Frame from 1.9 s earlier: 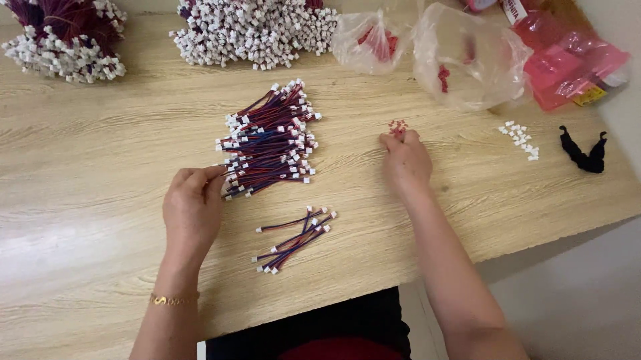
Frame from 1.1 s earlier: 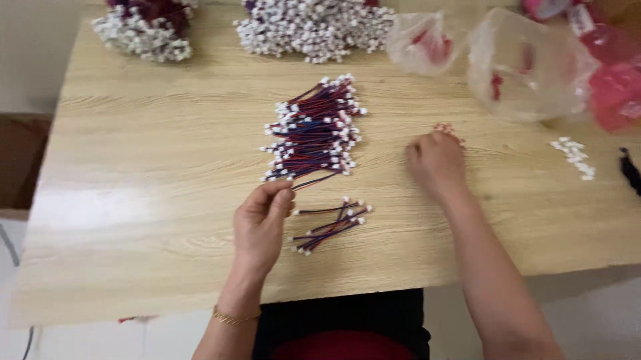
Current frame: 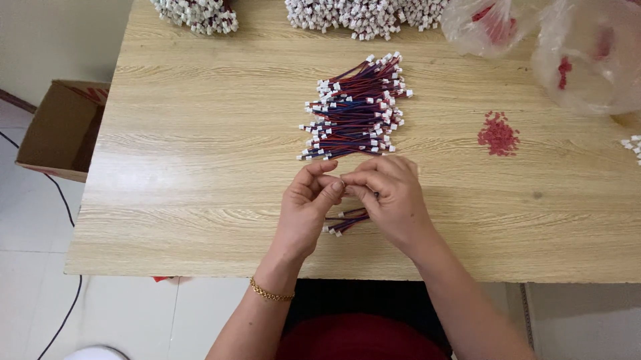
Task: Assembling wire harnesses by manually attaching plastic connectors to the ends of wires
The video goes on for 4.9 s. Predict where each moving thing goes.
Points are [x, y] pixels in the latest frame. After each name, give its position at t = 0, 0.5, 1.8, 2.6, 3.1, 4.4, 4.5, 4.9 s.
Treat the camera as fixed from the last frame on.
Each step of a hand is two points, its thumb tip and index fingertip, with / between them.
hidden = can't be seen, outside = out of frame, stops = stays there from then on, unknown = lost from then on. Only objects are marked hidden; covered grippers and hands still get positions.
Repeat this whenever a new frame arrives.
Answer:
red and blue wire with white connectors: hidden hidden hidden hidden [342, 110] [363, 180] stops
left hand: [339, 183]/[334, 165] [344, 186]/[341, 167] [313, 176]/[313, 163] [308, 118]/[307, 104] [309, 123]/[309, 110] [339, 171]/[336, 159] stops
right hand: [345, 184]/[345, 181] [348, 189]/[349, 183] [484, 160]/[480, 146] [473, 149]/[478, 152] [466, 144]/[462, 137] [351, 178]/[346, 172] [351, 178]/[347, 171] [346, 185]/[345, 175]

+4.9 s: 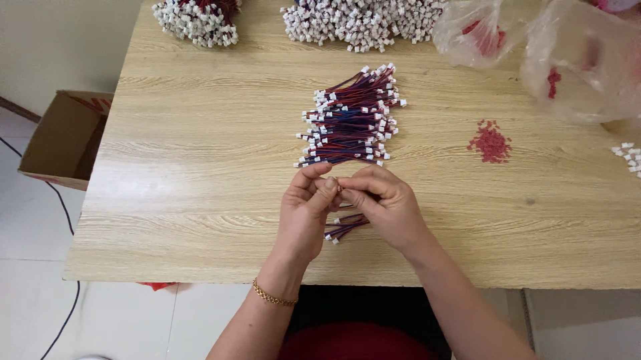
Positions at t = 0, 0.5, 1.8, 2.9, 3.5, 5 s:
red and blue wire with white connectors: hidden hidden hidden [361, 172] [355, 179] [367, 189]
left hand: [333, 179]/[330, 166] [335, 186]/[332, 172] [309, 124]/[309, 115] [328, 181]/[327, 170] [332, 181]/[333, 171] [335, 185]/[330, 168]
right hand: [338, 191]/[337, 181] [345, 197]/[339, 189] [495, 174]/[490, 161] [446, 172]/[447, 169] [363, 187]/[361, 174] [352, 187]/[347, 179]

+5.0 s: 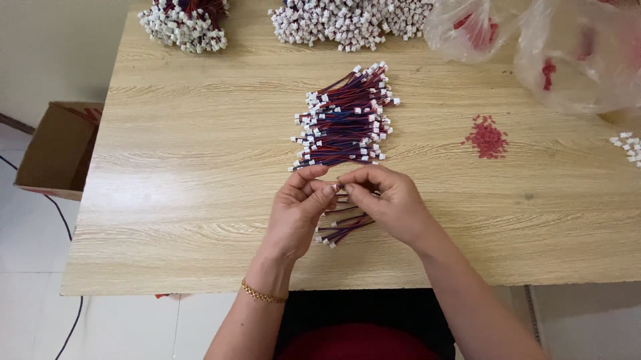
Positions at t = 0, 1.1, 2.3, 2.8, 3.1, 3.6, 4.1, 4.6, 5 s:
red and blue wire with white connectors: hidden hidden [338, 161] [359, 187] [362, 188] [366, 185] [351, 188] [355, 192] hidden
left hand: [330, 188]/[324, 171] [294, 147]/[292, 135] [316, 163]/[318, 155] [330, 185]/[323, 168] [331, 186]/[326, 168] [337, 180]/[330, 162] [327, 190]/[326, 177] [320, 130]/[312, 126] [323, 137]/[317, 132]
right hand: [346, 190]/[341, 182] [464, 141]/[466, 140] [341, 174]/[338, 165] [333, 189]/[332, 180] [337, 192]/[339, 185] [347, 188]/[343, 180] [339, 190]/[335, 180] [416, 167]/[412, 161] [489, 169]/[483, 151]

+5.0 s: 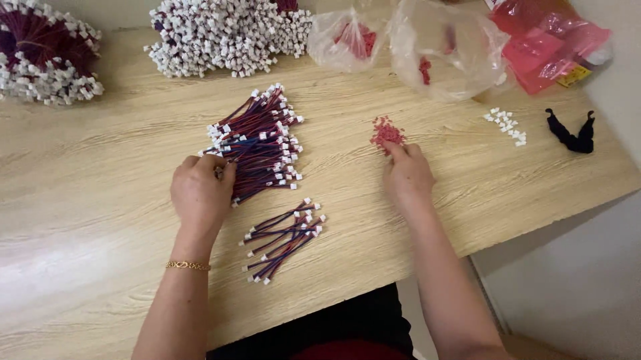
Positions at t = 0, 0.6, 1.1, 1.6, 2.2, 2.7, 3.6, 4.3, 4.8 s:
red and blue wire with white connectors: hidden [244, 184] [262, 209] [268, 204] [269, 215] [278, 225] [265, 229] hidden hidden
red and blue wire with white connectors: hidden hidden hidden hidden hidden hidden hidden [247, 174] [246, 188]
left hand: [230, 169]/[222, 165] [212, 190]/[207, 184] [229, 211]/[229, 204] [236, 213]/[231, 199] [243, 220]/[231, 200] [245, 230]/[234, 207] [212, 188]/[209, 180] [213, 184]/[210, 176] [207, 203]/[204, 197]
right hand: [393, 164]/[384, 148] [360, 175]/[361, 165] [344, 166]/[344, 166] [247, 225]/[241, 213] [243, 223]/[236, 214] [251, 238]/[248, 230] [268, 245]/[265, 234] [402, 170]/[392, 158] [389, 171]/[387, 165]

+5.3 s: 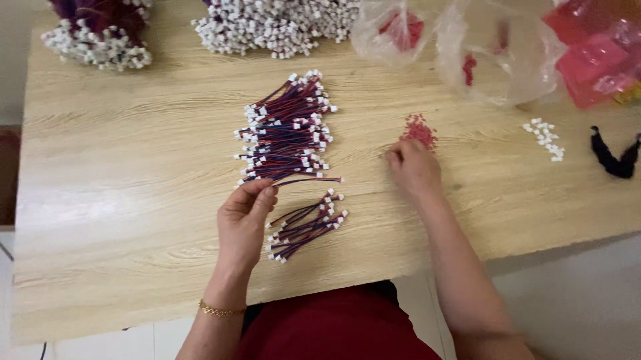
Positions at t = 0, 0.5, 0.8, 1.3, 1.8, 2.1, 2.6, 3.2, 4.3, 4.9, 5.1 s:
small bunch of red and blue wires: [306, 226] [306, 226] [306, 226] [306, 226] [306, 226] [306, 226] [306, 226] [303, 226] [118, 225] stops
red and blue wire with white connectors: [306, 179] [312, 182] [316, 184] [305, 181] [309, 181] [309, 191] [307, 195] [296, 210] hidden hidden hidden
left hand: [271, 192]/[269, 184] [280, 190]/[278, 183] [283, 192]/[281, 184] [278, 185]/[277, 177] [278, 193]/[269, 177] [281, 196]/[272, 180] [280, 200]/[272, 180] [268, 217]/[274, 210] [195, 201]/[180, 190] [258, 163]/[254, 152] [254, 158]/[251, 145]
right hand: [391, 154]/[394, 152] [380, 158]/[384, 153] [376, 157]/[381, 156] [319, 185]/[314, 173] [279, 191]/[274, 188] [286, 198]/[285, 189] [289, 203]/[284, 197] [309, 188]/[300, 183] [427, 166]/[424, 155] [417, 170]/[417, 163] [421, 171]/[420, 164]

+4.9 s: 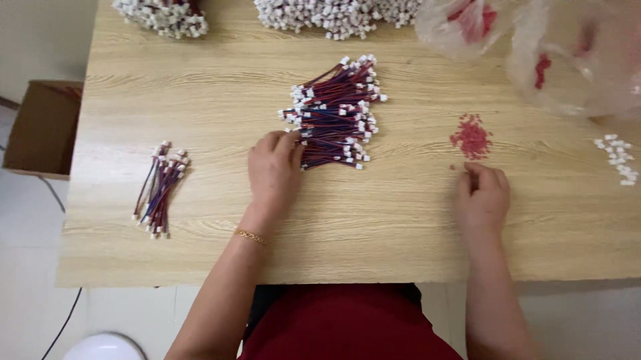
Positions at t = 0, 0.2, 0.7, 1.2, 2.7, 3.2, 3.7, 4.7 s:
red and blue wire with white connectors: hidden hidden [335, 141] [332, 149] [339, 183] [334, 185] [338, 188] [343, 182]
left hand: [301, 145]/[300, 134] [298, 140]/[298, 127] [302, 141]/[300, 137] [301, 153]/[295, 146] [308, 186]/[308, 177] [306, 191]/[305, 182] [310, 189]/[312, 181] [311, 193]/[303, 178]
right hand: [467, 175]/[468, 167] [471, 176]/[472, 168] [460, 165]/[464, 170] [482, 161]/[479, 164] [453, 176]/[451, 168] [440, 157]/[444, 154] [418, 161]/[422, 161] [326, 192]/[323, 187]

